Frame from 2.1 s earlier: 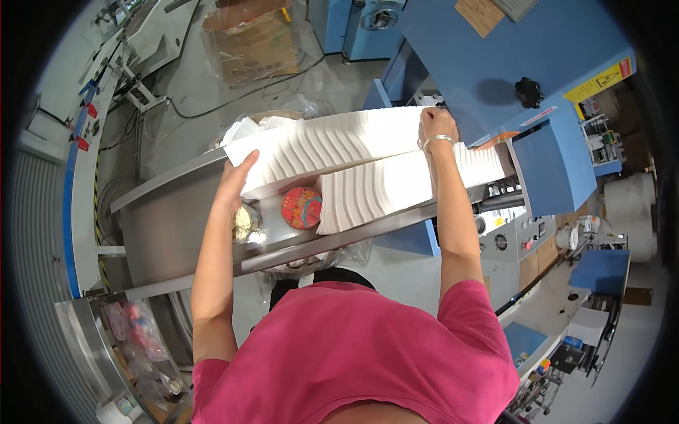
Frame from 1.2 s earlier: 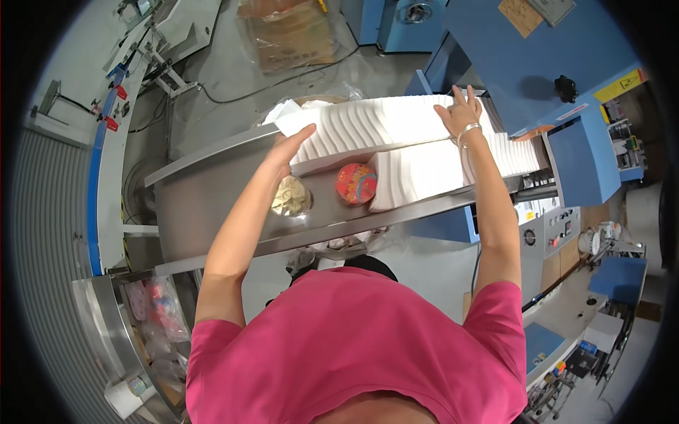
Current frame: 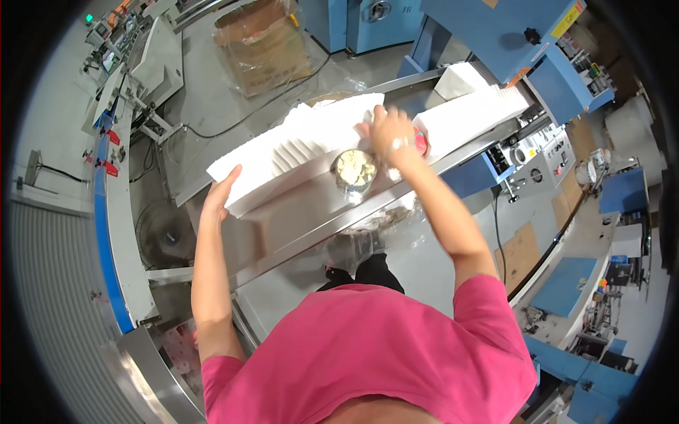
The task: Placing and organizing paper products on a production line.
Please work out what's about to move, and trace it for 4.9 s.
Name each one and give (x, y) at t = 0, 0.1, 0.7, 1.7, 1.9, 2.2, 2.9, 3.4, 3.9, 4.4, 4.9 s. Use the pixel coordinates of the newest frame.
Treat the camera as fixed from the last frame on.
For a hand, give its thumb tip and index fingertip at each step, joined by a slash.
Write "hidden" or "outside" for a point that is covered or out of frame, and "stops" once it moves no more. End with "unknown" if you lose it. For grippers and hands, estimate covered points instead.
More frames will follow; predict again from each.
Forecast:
long stack of white napkins: (297, 151) (305, 150) (302, 152) (262, 183) (281, 189) (292, 192) (268, 180) (148, 333) (167, 390) (158, 396) (152, 392)
can with pale yellow top: (354, 172) (354, 172) (434, 83) (441, 91) (441, 91) (441, 91) (441, 91) hidden hidden hidden hidden
left hand: (238, 167)/(232, 170) (241, 166)/(234, 168) (230, 174)/(225, 177) (204, 198)/(204, 198) (218, 209)/(216, 208) (229, 212)/(233, 213) (236, 219)/(233, 215) (156, 375)/(154, 366) (178, 419)/(190, 421) (137, 351)/(133, 370) (145, 352)/(137, 354)
right hand: (358, 121)/(378, 107) (337, 172)/(369, 144) (425, 93)/(444, 70) (326, 149)/(344, 146) (351, 149)/(364, 150) (363, 156)/(366, 153) (342, 151)/(336, 131) (150, 287)/(143, 269) (146, 360)/(150, 351) (134, 349)/(144, 341) (136, 341)/(132, 342)

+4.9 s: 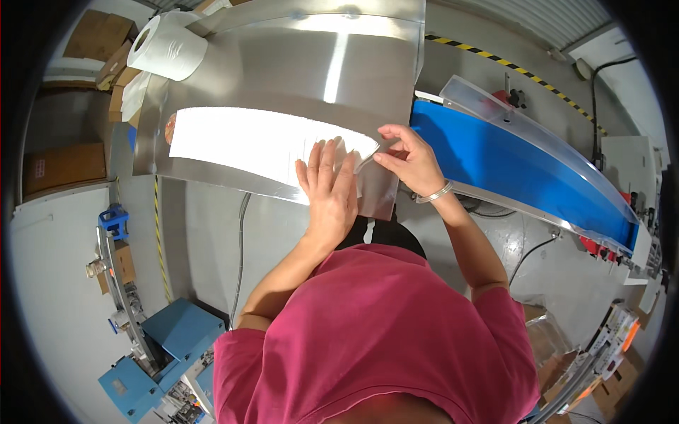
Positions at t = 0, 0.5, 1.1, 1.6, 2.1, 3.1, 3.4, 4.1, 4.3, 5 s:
long stack of white napkins: (267, 145) (264, 144) (265, 140) (262, 140) (253, 140) (247, 137) (243, 137) (242, 134) (240, 137) (233, 137)
small white napkin bundle: (367, 157) (411, 160) (542, 177) (542, 177) (542, 177) hidden hidden hidden hidden hidden
small white napkin bundle: hidden hidden (391, 196) (624, 284) (624, 284) (624, 284) (624, 284) (624, 284) (624, 284) hidden
small white napkin bundle: hidden hidden hidden hidden (455, 142) (613, 264) stops
small white napkin bundle: hidden hidden hidden hidden hidden hidden (307, 188) (597, 240) stops
small white napkin bundle: hidden hidden hidden hidden hidden hidden hidden (280, 190) (339, 173) (597, 234)
left hand: (348, 179)/(353, 156) (348, 175)/(337, 150) (347, 175)/(345, 152) (334, 168)/(338, 153) (323, 165)/(322, 147) (316, 163)/(319, 149) (317, 161)/(306, 140) (312, 159)/(310, 140) (299, 154)/(291, 133) (297, 152)/(285, 132)
right hand: (379, 156)/(384, 132) (429, 138)/(434, 140) (380, 160)/(379, 139) (444, 144)/(458, 119) (472, 129)/(485, 136) (408, 140)/(416, 113) (365, 145)/(368, 131) (341, 150)/(341, 125) (375, 130)/(382, 129) (367, 133)/(370, 125)

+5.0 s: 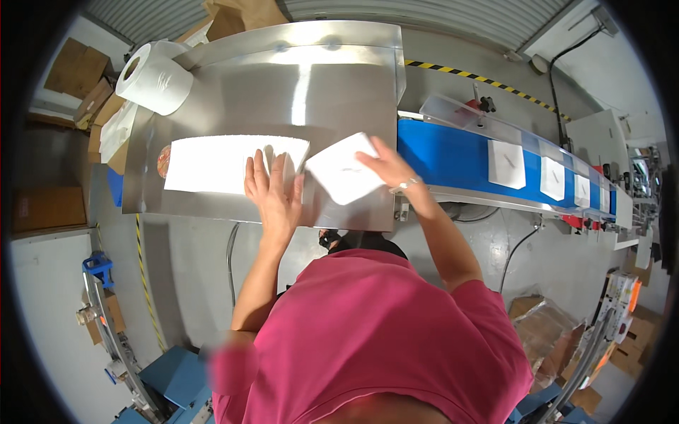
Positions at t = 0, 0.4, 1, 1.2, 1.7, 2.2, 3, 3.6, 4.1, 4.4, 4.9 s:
long stack of white napkins: (236, 164) (236, 163) (231, 163) (232, 162) (227, 163) (222, 163) (223, 161) (218, 164) (216, 160) (217, 162) (209, 163)
small white napkin bundle: (345, 167) (530, 172) (530, 172) (530, 172) (530, 172) (530, 172) (530, 172) hidden hidden hidden hidden
small white napkin bundle: hidden hidden (418, 148) (453, 153) (571, 187) (571, 187) (571, 187) (571, 187) (571, 187) hidden hidden
small white napkin bundle: hidden hidden hidden hidden (332, 161) (552, 181) stops
small white napkin bundle: hidden hidden hidden hidden hidden (260, 157) (518, 181) stops
small white napkin bundle: hidden hidden hidden hidden hidden hidden hidden (394, 147) (483, 169) stops
small white napkin bundle: hidden hidden hidden hidden hidden hidden hidden hidden (276, 159) (369, 153) (447, 154)
left hand: (299, 177)/(287, 158) (295, 179)/(296, 165) (281, 176)/(276, 158) (284, 177)/(283, 161) (277, 172)/(267, 156) (278, 175)/(279, 163) (269, 175)/(270, 161) (252, 173)/(249, 157) (266, 175)/(263, 159) (251, 173)/(243, 155) (254, 176)/(255, 164)
right hand: (360, 154)/(361, 148) (398, 148)/(407, 123) (426, 148)/(439, 137) (443, 138)/(464, 128) (363, 145)/(365, 140) (354, 155)/(356, 127) (418, 142)/(437, 124) (420, 136)/(429, 142) (291, 167)/(286, 142) (384, 144)/(394, 138) (311, 162)/(310, 133)

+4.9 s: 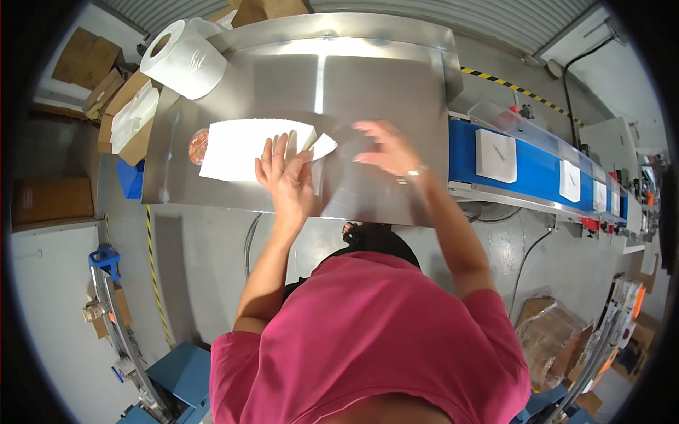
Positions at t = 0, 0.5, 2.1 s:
small white napkin bundle: (324, 147) (453, 146) (579, 184)
left hand: (305, 167)/(309, 154) (284, 160)/(281, 144) (289, 164)/(289, 150)
right hand: (364, 155)/(363, 126) (452, 140)/(459, 140) (319, 156)/(314, 133)

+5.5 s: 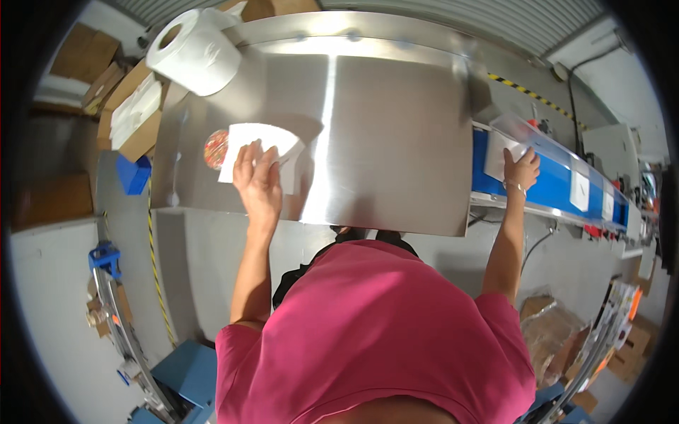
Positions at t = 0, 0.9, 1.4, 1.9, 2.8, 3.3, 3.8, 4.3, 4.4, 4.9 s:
long stack of white napkins: (259, 152) (254, 153) (255, 145) (278, 151) (386, 163) (390, 163) (379, 154) hidden hidden hidden
small white napkin bundle: (505, 157) (612, 205) (612, 205) (612, 205) hidden hidden hidden hidden hidden hidden
small white napkin bundle: hidden (487, 154) (625, 218) (625, 218) (625, 218) (625, 218) hidden hidden hidden hidden
small white napkin bundle: hidden hidden (279, 151) (460, 156) (602, 202) (602, 202) (602, 202) (602, 202) (602, 202) hidden
small white napkin bundle: hidden hidden hidden hidden (454, 187) (503, 170) (588, 193) stops
small white napkin bundle: hidden hidden hidden hidden hidden hidden (417, 170) (428, 170) (462, 166) (559, 185)
small white napkin bundle: hidden hidden hidden hidden hidden hidden hidden (378, 152) (377, 156) (471, 184)
left hand: (272, 166)/(273, 150) (258, 164)/(257, 149) (270, 166)/(268, 152) (273, 166)/(258, 145) (385, 194)/(394, 179) (379, 183)/(383, 163) (373, 185)/(383, 170) (376, 181)/(377, 166) (365, 178)/(372, 165) (450, 186)/(461, 184)
right hand: (500, 145)/(519, 142) (493, 148)/(506, 146) (292, 160)/(287, 136) (466, 147)/(471, 147) (413, 190)/(418, 162) (508, 172)/(512, 161) (418, 181)/(421, 149) (436, 164)/(434, 152) (472, 157)/(471, 154) (545, 173)/(556, 168)

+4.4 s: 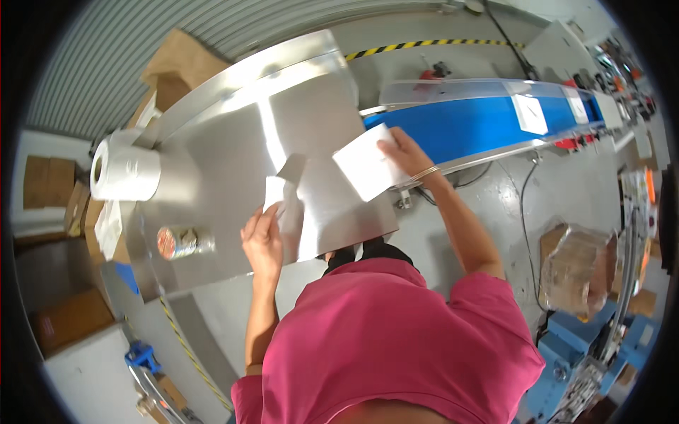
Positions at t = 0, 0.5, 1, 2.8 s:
small white napkin bundle: (371, 161) (501, 123) (547, 113) hidden
small white napkin bundle: (277, 196) (377, 178) (434, 140) hidden
left hand: (275, 220)/(275, 207) (354, 192)/(364, 184) (409, 140)/(409, 127) (380, 319)/(387, 315)
right hand: (380, 146)/(381, 143) (476, 118)/(488, 106) (443, 127)/(439, 128) (333, 391)/(332, 387)

